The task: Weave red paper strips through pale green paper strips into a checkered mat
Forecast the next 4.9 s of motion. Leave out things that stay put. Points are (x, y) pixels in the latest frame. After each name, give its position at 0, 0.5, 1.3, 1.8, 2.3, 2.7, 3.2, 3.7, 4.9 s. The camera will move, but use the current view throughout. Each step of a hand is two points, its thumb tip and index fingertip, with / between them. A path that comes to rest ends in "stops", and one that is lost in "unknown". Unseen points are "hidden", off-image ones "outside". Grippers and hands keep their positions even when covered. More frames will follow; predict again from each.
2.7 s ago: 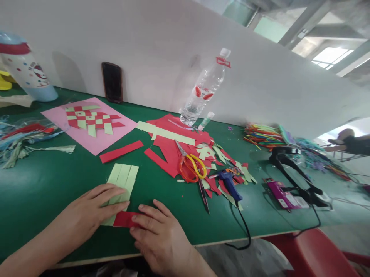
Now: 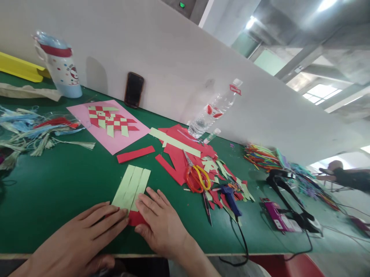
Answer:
red paper strip: (136, 154) (136, 154) (129, 153) (158, 165) (147, 174) (144, 175) (143, 175) (127, 203) (139, 187)
red paper strip: (135, 219) (142, 223) stops
left hand: (113, 251)/(130, 221) (114, 252)/(131, 222) (116, 248)/(131, 222) (118, 251)/(129, 221) (120, 238)/(126, 222) (114, 234)/(125, 222) (113, 234)/(125, 224) (114, 235)/(128, 222) (118, 212)/(122, 222)
right hand: (131, 229)/(133, 203) (125, 217)/(125, 187) (136, 156)/(129, 150) (157, 157)/(157, 163) (148, 172)/(145, 174) (147, 173)/(143, 171) (146, 174)/(142, 171) (132, 197)/(122, 197) (135, 178)/(136, 173)

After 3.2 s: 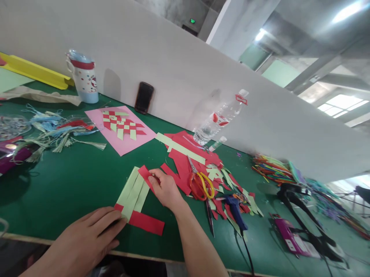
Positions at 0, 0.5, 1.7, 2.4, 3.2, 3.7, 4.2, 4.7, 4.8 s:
red paper strip: (147, 178) (130, 202) (142, 188) (161, 172) (150, 157) (150, 154) stops
pale green paper strip: (127, 187) (127, 187) (127, 187) (127, 187) (127, 187) (127, 187) (130, 186) (134, 194) (135, 200)
left hand: (116, 232)/(127, 223) (116, 234)/(130, 222) (122, 211)/(125, 222) (120, 207)/(127, 210) (125, 209)/(121, 194) (125, 208)/(122, 191) (125, 207)/(122, 191) (125, 207)/(122, 195) (122, 207)/(123, 197)
right hand: (150, 176)/(146, 174) (135, 197)/(126, 196) (140, 179)/(141, 175) (162, 167)/(162, 165) (147, 166)/(143, 158) (140, 173)/(137, 165) (140, 172)/(138, 173) (149, 195)/(137, 205) (148, 202)/(141, 214)

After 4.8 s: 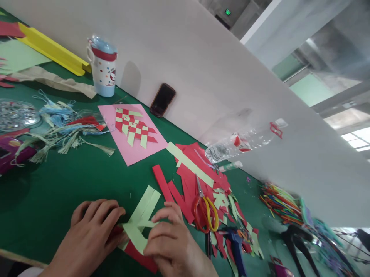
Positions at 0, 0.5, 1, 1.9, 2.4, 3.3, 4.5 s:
red paper strip: (162, 183) (162, 184) (171, 183) (163, 209) (162, 214) (161, 211) (145, 224)
pale green paper strip: (136, 236) (138, 221) (141, 219) (139, 218) (138, 218) (138, 219) (137, 208)
right hand: (150, 243)/(140, 261) (166, 180)/(165, 173) (171, 174)/(170, 176) (166, 208)/(165, 210) (163, 211)/(163, 213) (162, 207)/(162, 212) (141, 210)/(137, 209)

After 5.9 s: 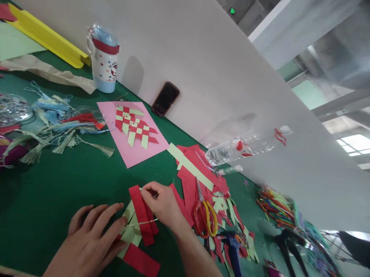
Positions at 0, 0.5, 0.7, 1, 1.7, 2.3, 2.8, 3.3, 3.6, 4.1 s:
red paper strip: (142, 215) (130, 216) (135, 208) (136, 208) (133, 217) (126, 218) (133, 224) (134, 228) stops
pale green paper strip: (139, 224) (137, 229) (137, 226) (137, 226) (136, 226) (136, 231) (136, 217) (132, 209) (134, 209) (137, 207)
pale green paper strip: (136, 239) (136, 239) (136, 239) (136, 239) (136, 239) (136, 239) (136, 239) (136, 239) (136, 239) (153, 207)
left hand: (115, 231)/(123, 221) (124, 231)/(127, 224) (124, 231)/(126, 222) (124, 231)/(125, 222) (123, 234)/(120, 221) (121, 233)/(122, 220) (118, 231)/(120, 218) (117, 231)/(123, 211) (118, 232)/(121, 215) (118, 231)/(121, 216)
right hand: (142, 190)/(142, 195) (135, 210)/(135, 216) (145, 199)/(144, 201) (148, 208)/(149, 203) (149, 224)/(143, 225) (117, 220)/(116, 206) (143, 228)/(137, 224) (137, 233)/(135, 220) (136, 233)/(135, 220) (137, 234)/(134, 225)

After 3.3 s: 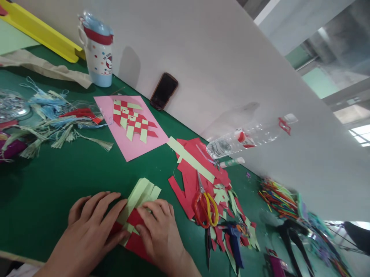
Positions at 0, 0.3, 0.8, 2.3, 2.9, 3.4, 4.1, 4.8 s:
red paper strip: (135, 219) (135, 219) (135, 221) (135, 220) (138, 221) (140, 222) (139, 222) (143, 224)
red paper strip: (135, 245) (135, 245) (135, 245) (135, 245) (135, 245) (135, 245) (138, 245) (142, 248)
pale green paper strip: (132, 200) (133, 200) (138, 195) stops
pale green paper strip: (154, 193) (154, 193) (155, 199) (164, 210) stops
left hand: (118, 221)/(124, 203) (119, 222)/(122, 207) (119, 221)/(122, 207) (104, 234)/(120, 235) (119, 218)/(130, 211) (121, 220)/(131, 209) (108, 228)/(111, 226) (123, 223)/(135, 215)
right hand: (138, 223)/(136, 211) (137, 223)/(136, 211) (138, 224)/(136, 216) (138, 228)/(138, 213) (145, 227)/(150, 224) (153, 227)/(149, 213) (149, 232)/(145, 216) (152, 231)/(145, 214)

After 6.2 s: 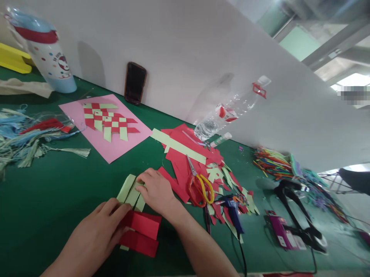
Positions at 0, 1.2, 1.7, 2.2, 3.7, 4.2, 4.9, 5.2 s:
red paper strip: (140, 222) (133, 220) (123, 216) (122, 216) (118, 218) (117, 209) (139, 218) (130, 216)
pale green paper strip: (133, 196) (134, 189) (134, 193) (133, 194) (130, 227) (133, 203) (134, 197) (134, 197)
left hand: (120, 220)/(131, 211) (118, 221)/(126, 215) (121, 215)/(127, 215) (119, 216)/(126, 218) (124, 214)/(123, 218) (124, 217)/(122, 212) (121, 223)/(128, 215) (118, 233)/(126, 225)
right hand: (138, 185)/(136, 183) (130, 228)/(114, 210) (136, 184)/(137, 176) (137, 184)/(136, 178) (125, 257)/(128, 263) (144, 203)/(138, 197) (153, 208)/(147, 206) (138, 216)/(136, 206)

